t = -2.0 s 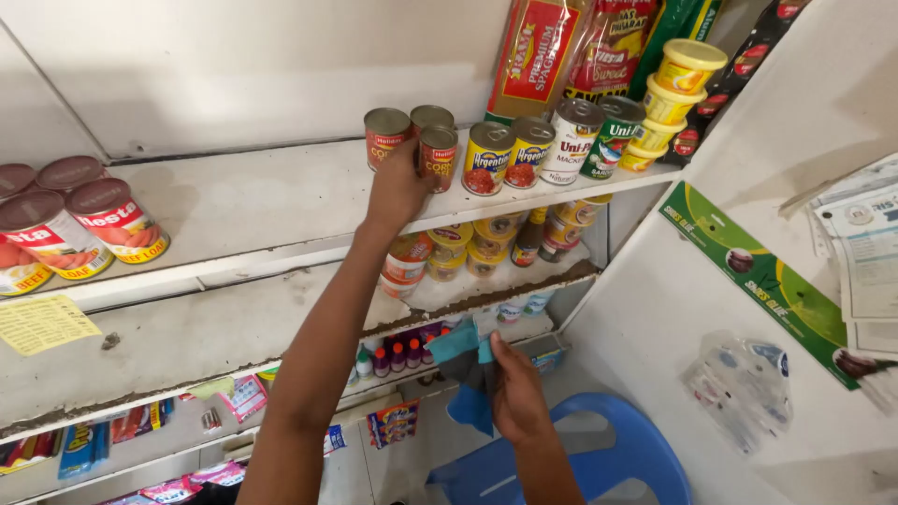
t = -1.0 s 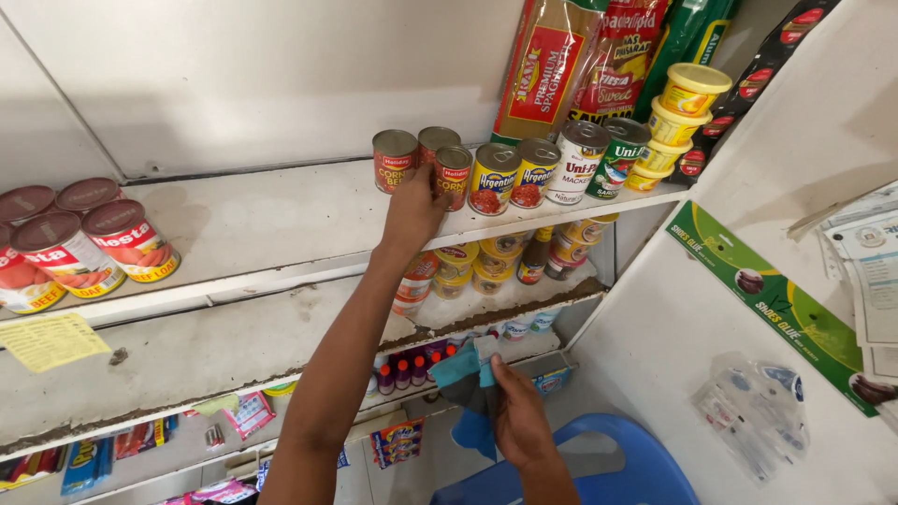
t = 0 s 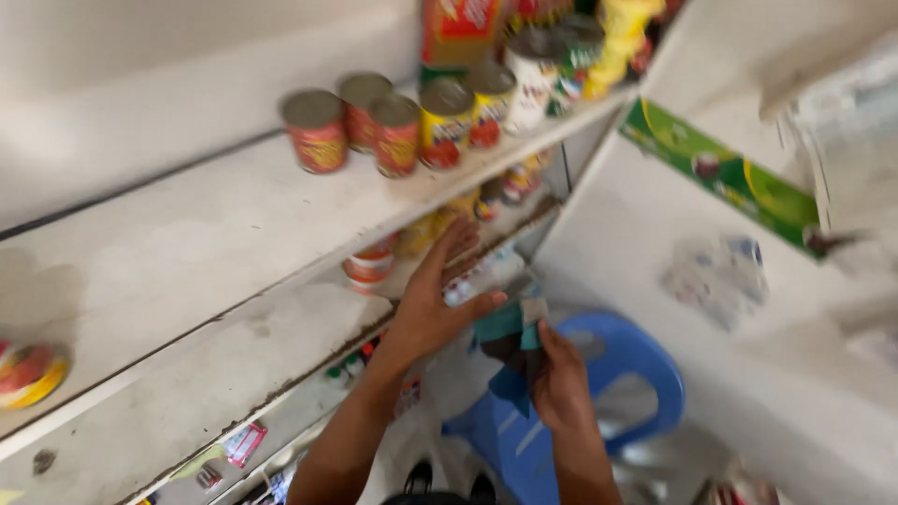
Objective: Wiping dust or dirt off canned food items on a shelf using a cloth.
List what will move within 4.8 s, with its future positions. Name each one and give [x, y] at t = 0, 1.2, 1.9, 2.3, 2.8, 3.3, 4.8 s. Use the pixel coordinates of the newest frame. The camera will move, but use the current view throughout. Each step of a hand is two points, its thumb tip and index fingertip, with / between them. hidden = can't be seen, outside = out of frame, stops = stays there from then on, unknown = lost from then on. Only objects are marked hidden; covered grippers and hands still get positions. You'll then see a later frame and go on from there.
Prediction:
teal and grey cloth: [509, 348] outside outside outside outside outside [485, 407]
slim red corned beef can: hidden outside outside outside outside outside [488, 353]
left hand: [498, 301]/[466, 220] outside outside outside outside outside [459, 290]/[447, 260]
right hand: [546, 325]/[515, 321] outside outside outside outside outside [522, 330]/[477, 341]

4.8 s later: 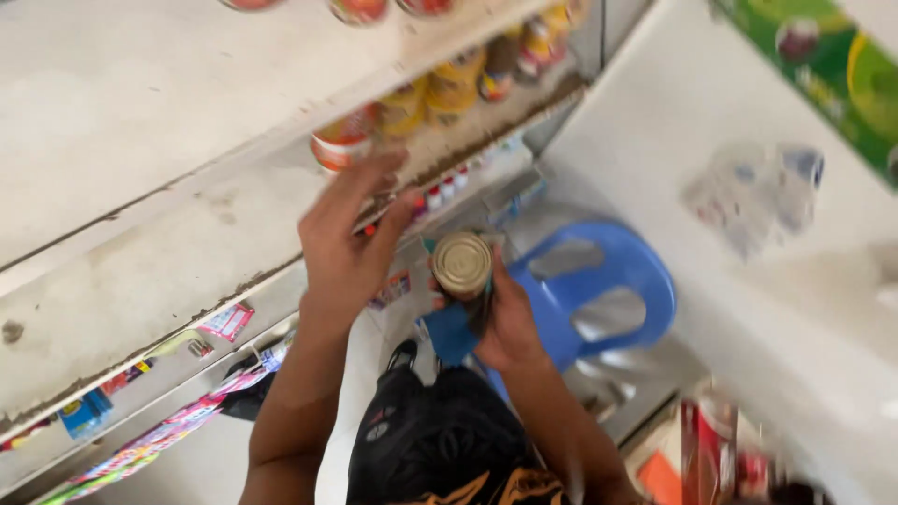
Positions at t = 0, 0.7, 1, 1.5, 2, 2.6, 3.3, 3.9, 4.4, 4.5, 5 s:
teal and grey cloth: [452, 325] [462, 278] [437, 269] [454, 279] [475, 282] [480, 283] [490, 286] [489, 286] [489, 287] [490, 286] [474, 298]
slim red corned beef can: [359, 7] outside outside outside stops
slim red corned beef can: [462, 268] [460, 221] [434, 222] [450, 237] [468, 235] [476, 235] [483, 240] [483, 240] [483, 239] [484, 238] [463, 252]
left hand: [419, 198]/[404, 158] outside [206, 6]/outside outside [333, 15]/outside outside outside outside outside outside outside
right hand: [503, 246]/[450, 253] [490, 203]/[438, 210] [469, 200]/[418, 213] [488, 215]/[438, 224] [504, 214]/[456, 223] [514, 216]/[465, 222] [523, 221]/[477, 225] [522, 220]/[477, 224] [521, 219]/[476, 225] [523, 220]/[478, 223] [500, 230]/[456, 240]

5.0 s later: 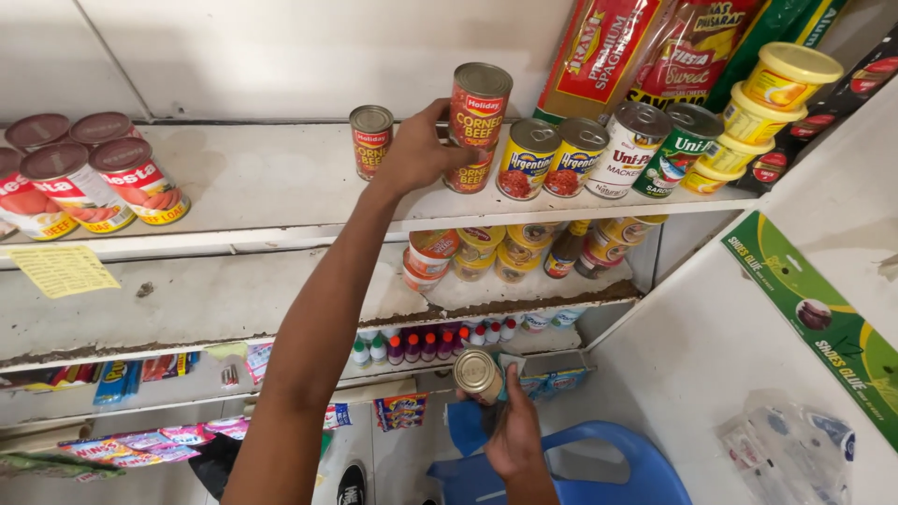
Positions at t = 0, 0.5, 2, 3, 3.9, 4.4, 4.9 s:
teal and grey cloth: [471, 421] [483, 426] [498, 425] [493, 420] [484, 421] [471, 422] [495, 432]
slim red corned beef can: [372, 142] [372, 142] [372, 142] [372, 142] [426, 153] [429, 158] [426, 176]
slim red corned beef can: [478, 376] [494, 380] [508, 381] [502, 376] [495, 373] [482, 376] [506, 380]
left hand: [479, 162]/[463, 111] [392, 157]/[332, 95] [486, 174]/[425, 109] [463, 158]/[413, 113] [440, 171]/[420, 135] [442, 172]/[407, 127] [517, 405]/[510, 340]
right hand: [516, 368]/[477, 363] [529, 376]/[489, 366] [543, 378]/[505, 366] [540, 372]/[499, 362] [524, 368]/[488, 357] [515, 366]/[475, 359] [545, 404]/[537, 388]

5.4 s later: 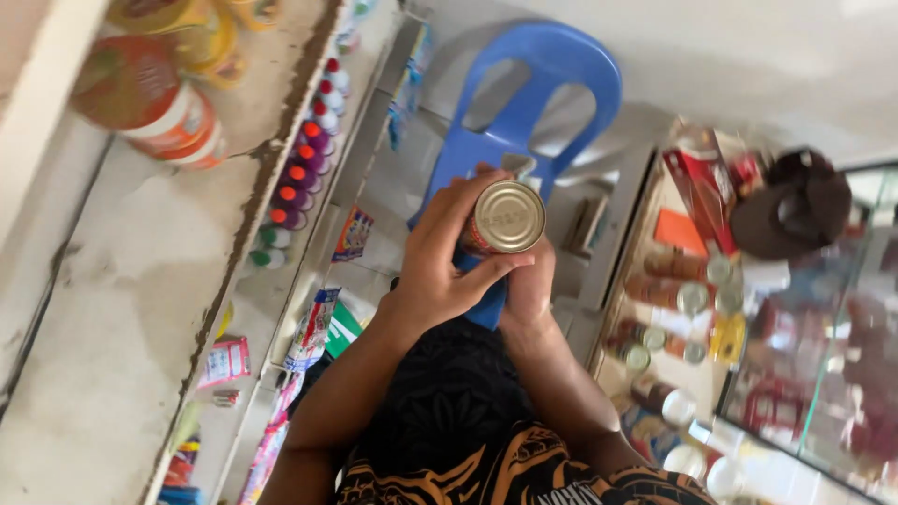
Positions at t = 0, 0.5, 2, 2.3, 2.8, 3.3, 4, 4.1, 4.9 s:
teal and grey cloth: [487, 292] [604, 286] [593, 502] outside outside [526, 501] outside [723, 503] outside
slim red corned beef can: [504, 219] [562, 296] outside outside outside outside [769, 471] [797, 452] [758, 468]
left hand: [540, 263]/[506, 179] [572, 330]/[576, 264] outside outside outside outside outside/[809, 486] [790, 497]/[822, 460] [755, 495]/[776, 486]
right hand: [507, 219]/[489, 182] [623, 308]/[583, 302] outside outside outside outside outside/[705, 430] [731, 501]/[703, 424] [662, 469]/[651, 450]

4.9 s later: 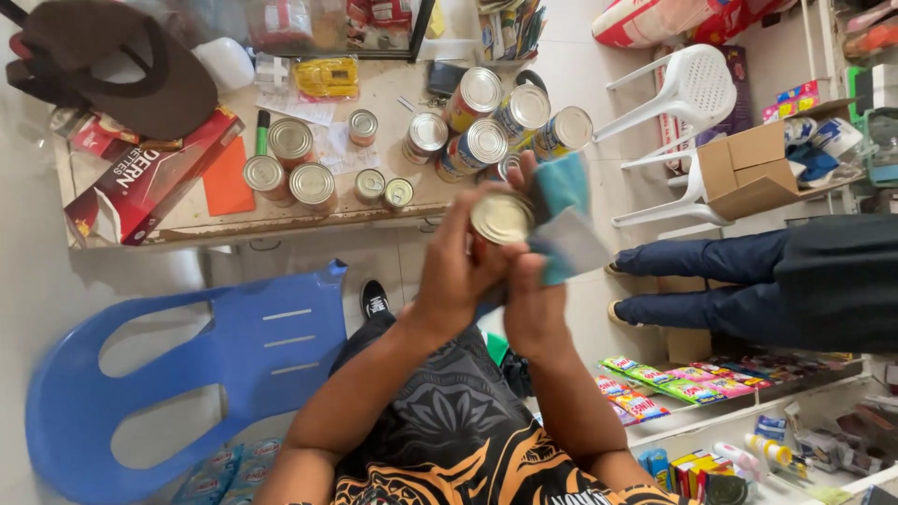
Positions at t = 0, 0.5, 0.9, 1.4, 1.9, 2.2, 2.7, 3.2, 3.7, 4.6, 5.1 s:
teal and grey cloth: [561, 222] [534, 199] [557, 177] [591, 144] [555, 116] [566, 114] [568, 141] [473, 227] [451, 357] [269, 437] [287, 466]
slim red corned beef can: [500, 224] [478, 219] [504, 176] [523, 143] [569, 150] [591, 149] [564, 169] [490, 267] [404, 357] [260, 489] outside
left hand: [533, 249]/[506, 184] [525, 239]/[488, 183] [550, 190]/[511, 138] [566, 136]/[512, 108] [635, 168]/[552, 116] [624, 174]/[564, 122] [609, 184]/[536, 145] [527, 304]/[452, 237] [455, 333]/[358, 345] outside/[256, 496] outside
right hand: [524, 259]/[504, 239] [538, 179]/[491, 182] [596, 156]/[570, 145] [647, 174]/[566, 174] [560, 196]/[569, 154] [586, 196]/[580, 114] [593, 189]/[560, 96] [498, 225]/[466, 252] [406, 323]/[396, 344] [296, 423]/[330, 412] [330, 452]/[301, 461]

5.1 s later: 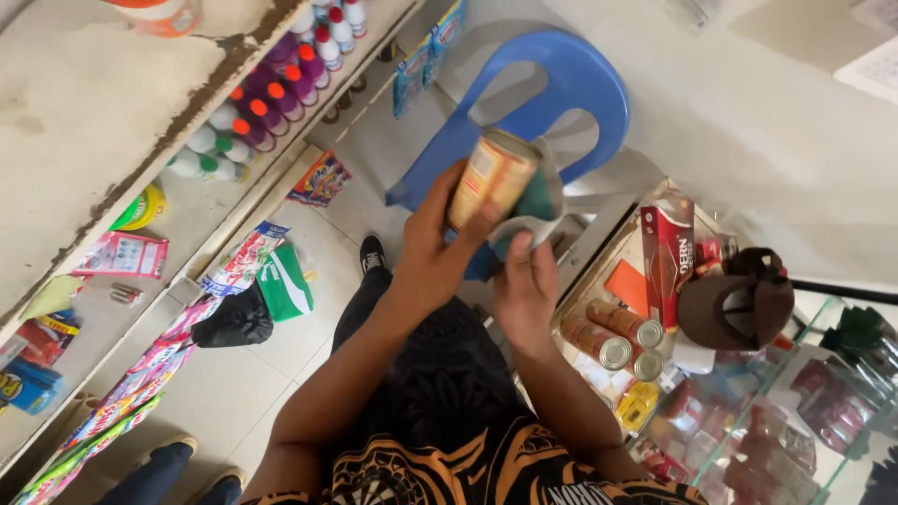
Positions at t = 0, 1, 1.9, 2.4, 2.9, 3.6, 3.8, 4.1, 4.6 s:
teal and grey cloth: [530, 208] [440, 151] [373, 201] [398, 178] [393, 181] [395, 192] [399, 192] [409, 188] [398, 189]
slim red corned beef can: [492, 182] [369, 158] outside hidden hidden hidden hidden hidden hidden
left hand: [500, 211]/[481, 158] [402, 199]/[359, 107] unknown
right hand: [513, 241]/[514, 210] [466, 162]/[436, 149] [413, 180]/[374, 177] [432, 153]/[396, 147] [424, 152]/[389, 150] [427, 166]/[394, 160] [432, 165]/[397, 158] [442, 163]/[406, 159] [429, 168]/[398, 157]

